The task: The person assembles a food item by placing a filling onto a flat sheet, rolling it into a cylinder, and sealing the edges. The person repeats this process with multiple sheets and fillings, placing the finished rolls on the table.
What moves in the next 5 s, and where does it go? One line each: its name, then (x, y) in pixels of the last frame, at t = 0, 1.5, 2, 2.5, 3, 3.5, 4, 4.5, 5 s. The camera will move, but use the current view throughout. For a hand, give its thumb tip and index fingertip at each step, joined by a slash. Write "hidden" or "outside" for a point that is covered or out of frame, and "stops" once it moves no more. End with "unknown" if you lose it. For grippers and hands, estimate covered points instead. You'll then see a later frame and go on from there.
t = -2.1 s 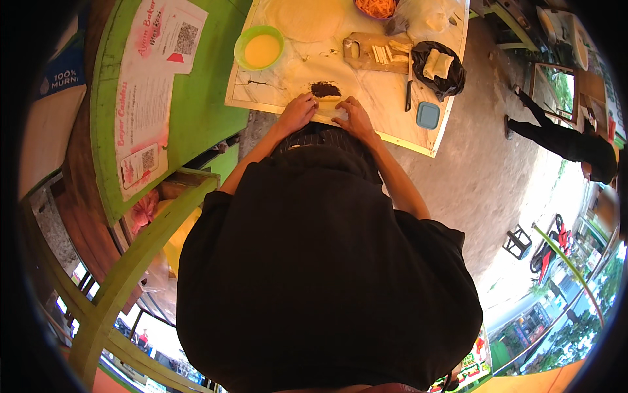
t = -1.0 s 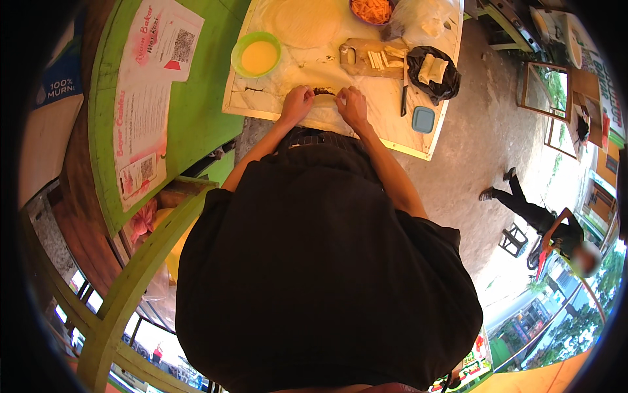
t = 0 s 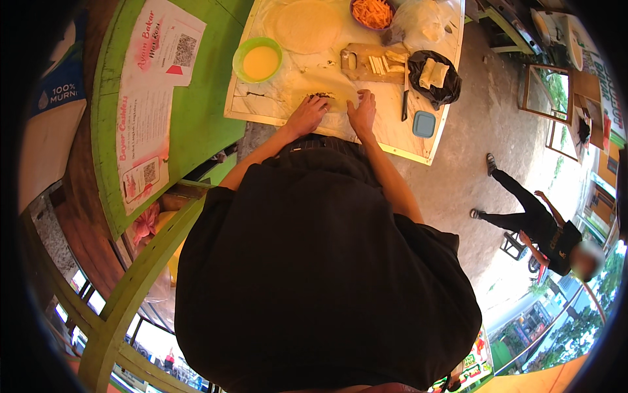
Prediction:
thin pastry wrapper with dark filling: (329, 96) (332, 91) (334, 92) (333, 93) (331, 94) (329, 94) (315, 97) stops
left hand: (319, 115)/(329, 106) (328, 120)/(335, 108) (329, 115)/(334, 107) (328, 110)/(332, 104) (329, 111)/(329, 107) (326, 107)/(327, 104) (297, 106)/(295, 102) (300, 107)/(290, 100) (303, 109)/(293, 96)
right hand: (347, 102)/(357, 93) (342, 94)/(345, 95) (338, 90)/(340, 91) (338, 92)/(335, 92) (336, 107)/(333, 96) (335, 110)/(331, 99) (334, 112)/(328, 102) (332, 112)/(326, 101) (329, 108)/(325, 96)

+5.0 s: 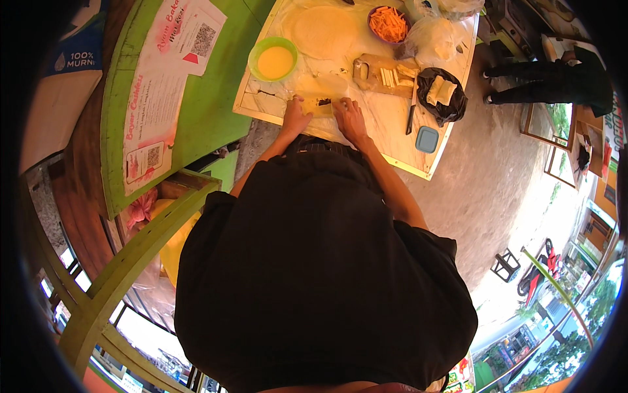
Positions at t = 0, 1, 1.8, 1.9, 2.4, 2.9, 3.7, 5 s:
left hand: (311, 113)/(303, 99) (309, 117)/(304, 112) (319, 115)/(317, 112) (322, 114)/(321, 111) (327, 115)/(321, 101) (314, 111)/(309, 103) (319, 111)/(327, 102) (319, 88)/(309, 81)
right hand: (337, 114)/(334, 102) (347, 110)/(351, 105) (337, 116)/(337, 104) stops

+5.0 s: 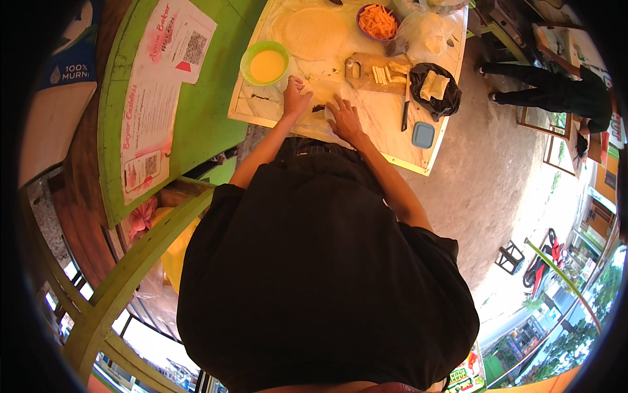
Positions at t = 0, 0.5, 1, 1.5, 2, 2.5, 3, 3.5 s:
left hand: (312, 89)/(302, 83) (299, 107)/(289, 94) (308, 119)/(293, 106) (316, 121)/(318, 98) (318, 122)/(324, 101) (312, 121)/(324, 112) stops
right hand: (329, 121)/(327, 103) (328, 122)/(326, 103) (328, 121)/(326, 103) (328, 121)/(327, 102) (328, 121)/(328, 101) (329, 121)/(331, 113) stops

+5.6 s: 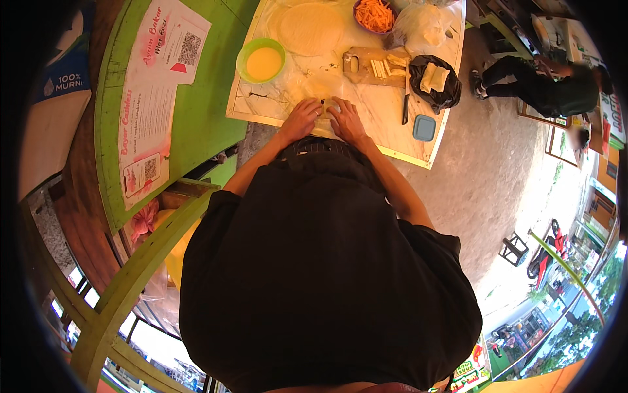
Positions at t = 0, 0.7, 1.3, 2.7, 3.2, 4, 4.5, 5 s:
left hand: (311, 120)/(321, 112) (313, 123)/(327, 113) (320, 126)/(329, 116) (326, 125)/(333, 116) stops
right hand: (333, 119)/(329, 109) (334, 112)/(327, 108) (315, 86)/(301, 88) (313, 84)/(309, 78) (316, 82)/(312, 78) (319, 86)/(316, 79) stops

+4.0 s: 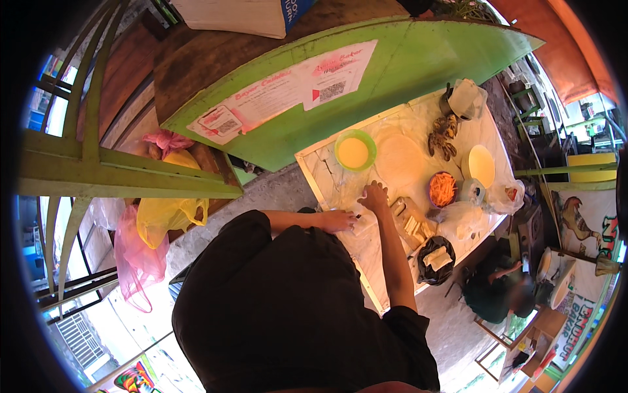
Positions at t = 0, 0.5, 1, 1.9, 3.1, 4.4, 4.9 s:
left hand: (342, 231)/(349, 230) (343, 230)/(350, 229) (343, 231)/(349, 230) (344, 229)/(350, 230) (341, 223)/(348, 221) (342, 219)/(351, 219) (350, 217)/(355, 216)
right hand: (361, 201)/(365, 195) (364, 199)/(362, 195) (364, 200)/(362, 197) (350, 237)/(353, 231) (352, 231)/(354, 227) (352, 228)/(356, 223) (358, 223)/(360, 220)

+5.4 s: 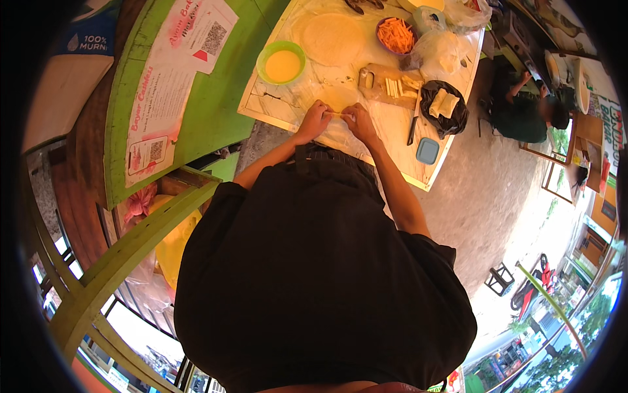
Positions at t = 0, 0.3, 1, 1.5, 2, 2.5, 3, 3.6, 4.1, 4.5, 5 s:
thin pastry wrapper with dark filling: (336, 112) (337, 112) (333, 115) (333, 116) (333, 116) (334, 116) (336, 117) (337, 107) (331, 107) (333, 111) (316, 100)
left hand: (332, 115)/(331, 111) (331, 115)/(330, 112) (322, 113)/(322, 104) (319, 106)/(320, 106) (326, 103)/(325, 102) (327, 104)/(327, 102) (329, 124)/(328, 115) (331, 106)/(324, 104) (321, 103)/(316, 101) (331, 106)/(330, 106) (320, 98)/(324, 99)
right hand: (342, 116)/(343, 113) (343, 114)/(344, 111) (344, 123)/(343, 114) (345, 125)/(344, 117) (346, 126)/(343, 118) (346, 125)/(342, 117) (345, 125)/(342, 115) (346, 112)/(348, 106) (342, 116)/(342, 107) (335, 117)/(340, 109) (319, 114)/(321, 108)

